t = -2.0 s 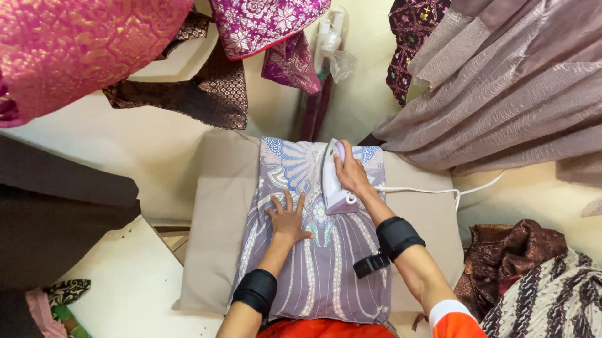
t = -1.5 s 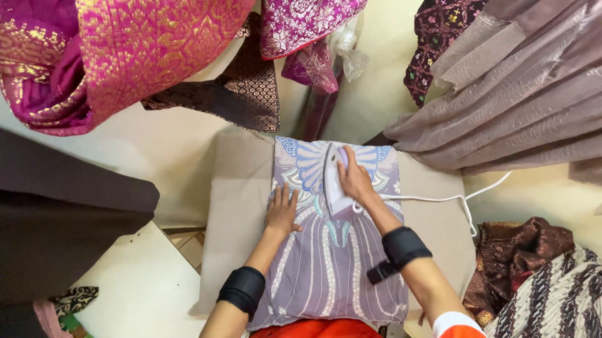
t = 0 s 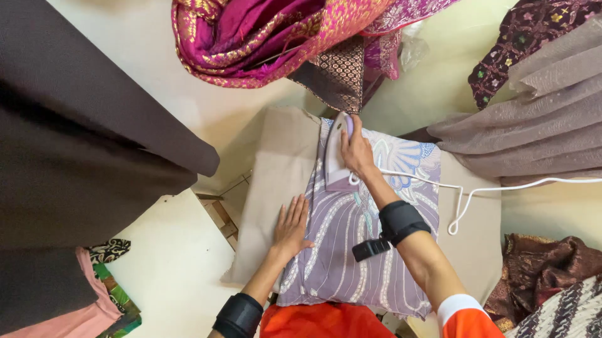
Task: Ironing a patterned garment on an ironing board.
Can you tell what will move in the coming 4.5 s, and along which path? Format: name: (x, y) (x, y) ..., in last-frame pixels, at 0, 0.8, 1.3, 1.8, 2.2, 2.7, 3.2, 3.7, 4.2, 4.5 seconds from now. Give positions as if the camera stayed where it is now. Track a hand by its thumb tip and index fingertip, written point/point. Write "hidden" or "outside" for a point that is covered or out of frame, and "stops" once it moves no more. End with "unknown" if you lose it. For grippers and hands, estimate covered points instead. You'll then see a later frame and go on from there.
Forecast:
white and lilac clothes iron: (340, 153) (324, 177) (330, 200) (322, 276) (305, 256) (342, 273) (342, 283) (352, 278) (362, 245) (375, 286)
left hand: (312, 248)/(305, 200) (309, 261)/(292, 215) (309, 284)/(289, 237) (290, 282)/(285, 242) (268, 275)/(275, 244) (304, 244)/(313, 227) (314, 265)/(318, 231) (320, 244)/(321, 228) stops
right hand: (343, 134)/(353, 118) (325, 158)/(338, 138) (330, 181)/(343, 162) (320, 262)/(329, 238) (304, 239)/(316, 218) (341, 264)/(352, 241) (346, 267)/(359, 246) (354, 265)/(367, 244) (365, 228)/(379, 211) (373, 274)/(383, 251)

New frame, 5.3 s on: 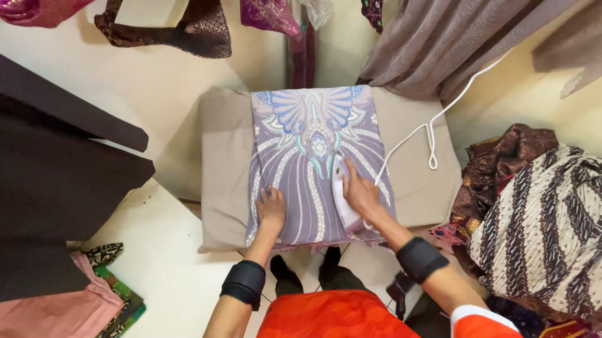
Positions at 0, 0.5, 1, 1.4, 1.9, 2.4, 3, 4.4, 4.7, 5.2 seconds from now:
white and lilac clothes iron: (346, 193) (360, 214) (383, 166) (394, 197) (395, 212) (379, 140) (377, 142) (356, 101) (356, 106) (337, 113)
left hand: (279, 204)/(276, 192) (306, 192)/(300, 171) (337, 214)/(332, 173) (332, 208)/(330, 173) (332, 206)/(329, 176) (332, 193)/(330, 169) (326, 145)/(333, 129) (321, 156)/(324, 121) (325, 155)/(317, 112) (294, 142)/(277, 108)
right hand: (343, 181)/(346, 158) (359, 196)/(362, 174) (381, 152)/(387, 132) (393, 188)/(398, 166) (394, 199)/(398, 176) (376, 124)/(382, 104) (377, 131)/(382, 112) (354, 87)/(362, 67) (349, 98)/(352, 78) (331, 103)/(333, 81)

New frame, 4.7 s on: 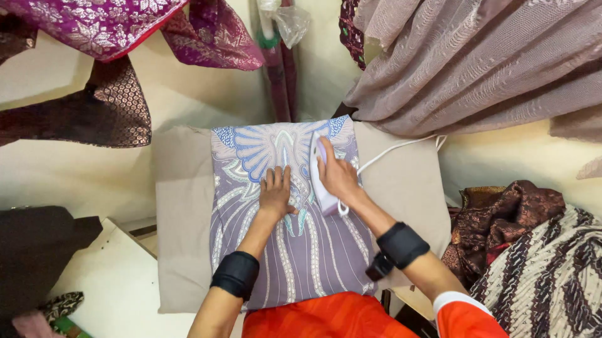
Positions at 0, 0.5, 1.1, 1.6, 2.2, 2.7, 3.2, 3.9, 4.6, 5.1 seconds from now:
white and lilac clothes iron: (325, 174) (303, 185) (284, 175) (256, 158) (235, 181) (224, 217) (215, 209) (213, 286) (294, 180) (320, 201)
left hand: (296, 215)/(285, 167) (261, 201)/(238, 165) (255, 206)/(232, 172) (243, 210)/(230, 175) (238, 234)/(211, 197) (226, 249)/(198, 203) (214, 228)/(204, 205) (200, 223)/(206, 203) (257, 229)/(257, 204) (257, 232)/(258, 203)
right hand: (316, 164)/(320, 140) (295, 173)/(297, 146) (277, 158)/(280, 133) (244, 141)/(244, 118) (225, 167)/(223, 144) (217, 201)/(216, 175) (209, 193)/(209, 169) (209, 268)/(201, 243) (291, 162)/(297, 140) (320, 188)/(324, 165)

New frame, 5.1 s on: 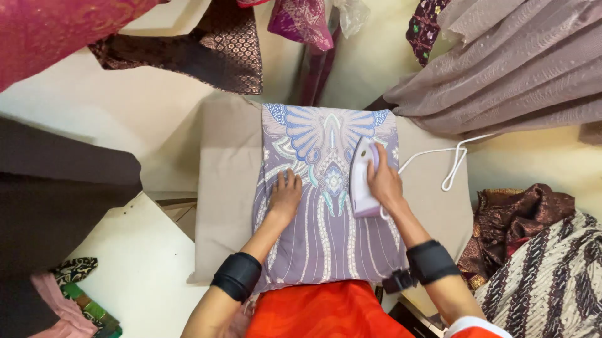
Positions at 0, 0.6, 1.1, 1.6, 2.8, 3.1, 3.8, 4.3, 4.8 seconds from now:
white and lilac clothes iron: (365, 177) (381, 190) (388, 184) (404, 154) (405, 191) (399, 140) (400, 206) (403, 251) (400, 232)
left hand: (291, 203)/(297, 174) (289, 204)/(293, 173) (291, 208)/(296, 172) (311, 201)/(304, 170) (351, 195)/(358, 171) (351, 198)/(358, 171) (351, 207)/(355, 175) (351, 250)/(352, 213) (346, 261)/(351, 223)
right hand: (368, 165)/(375, 143) (382, 176)/(390, 153) (389, 168)/(398, 146) (406, 136)/(418, 117) (403, 178)/(410, 157) (400, 121)/(412, 103) (398, 192)/(411, 173) (402, 239)/(412, 218) (403, 216)/(413, 197)

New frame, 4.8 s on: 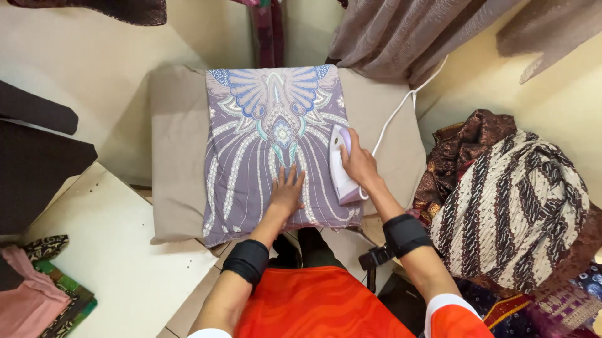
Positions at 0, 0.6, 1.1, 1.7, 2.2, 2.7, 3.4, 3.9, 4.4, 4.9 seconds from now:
white and lilac clothes iron: (343, 165) (343, 166) (327, 199) (301, 193) (291, 140) (294, 141) (282, 181) (255, 177) (234, 149) (228, 176)
left hand: (303, 207)/(304, 170) (302, 212)/(301, 180) (286, 213)/(281, 180) (277, 215)/(278, 179) (275, 215)/(273, 176) (275, 216)/(274, 176) (246, 205)/(238, 170) (230, 192)/(238, 173) (213, 196)/(220, 175) (212, 201)/(206, 185)
right hand: (343, 149)/(351, 129) (338, 149)/(346, 131) (321, 183)/(326, 161) (299, 177)/(305, 156) (283, 119)/(291, 100) (288, 122)/(295, 101) (277, 163)/(284, 140) (252, 160)/(260, 138) (226, 132)/(233, 110) (222, 163)/(229, 140)

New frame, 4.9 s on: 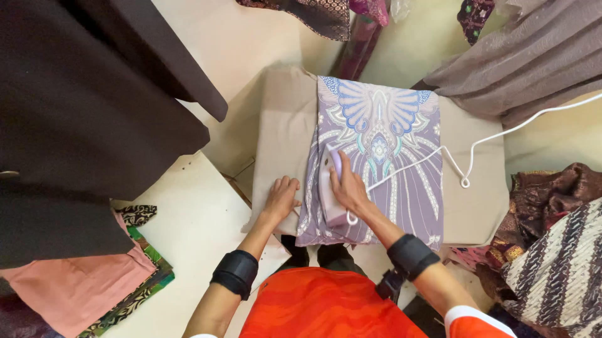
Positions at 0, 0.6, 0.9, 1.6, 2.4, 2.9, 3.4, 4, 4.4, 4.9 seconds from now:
white and lilac clothes iron: (332, 186) (326, 193) (330, 170) (346, 182) (408, 201) (445, 177) (461, 191) (548, 167) (534, 177) (519, 192)
left hand: (298, 204)/(296, 187) (292, 203)/(296, 196) (286, 196)/(296, 195) (293, 193)/(298, 185) (335, 187)/(335, 177) (344, 205)/(344, 172) (369, 204)/(361, 169) (438, 210)/(432, 195) (445, 213)/(441, 199) (442, 218)/(438, 201)
right hand: (331, 172)/(339, 151) (325, 176)/(336, 155) (330, 152)/(342, 133) (346, 166)/(358, 146) (412, 189)/(424, 169) (448, 161)/(462, 146) (454, 174)/(466, 162) (550, 166)/(551, 175) (520, 194)/(532, 194) (503, 213)/(518, 210)

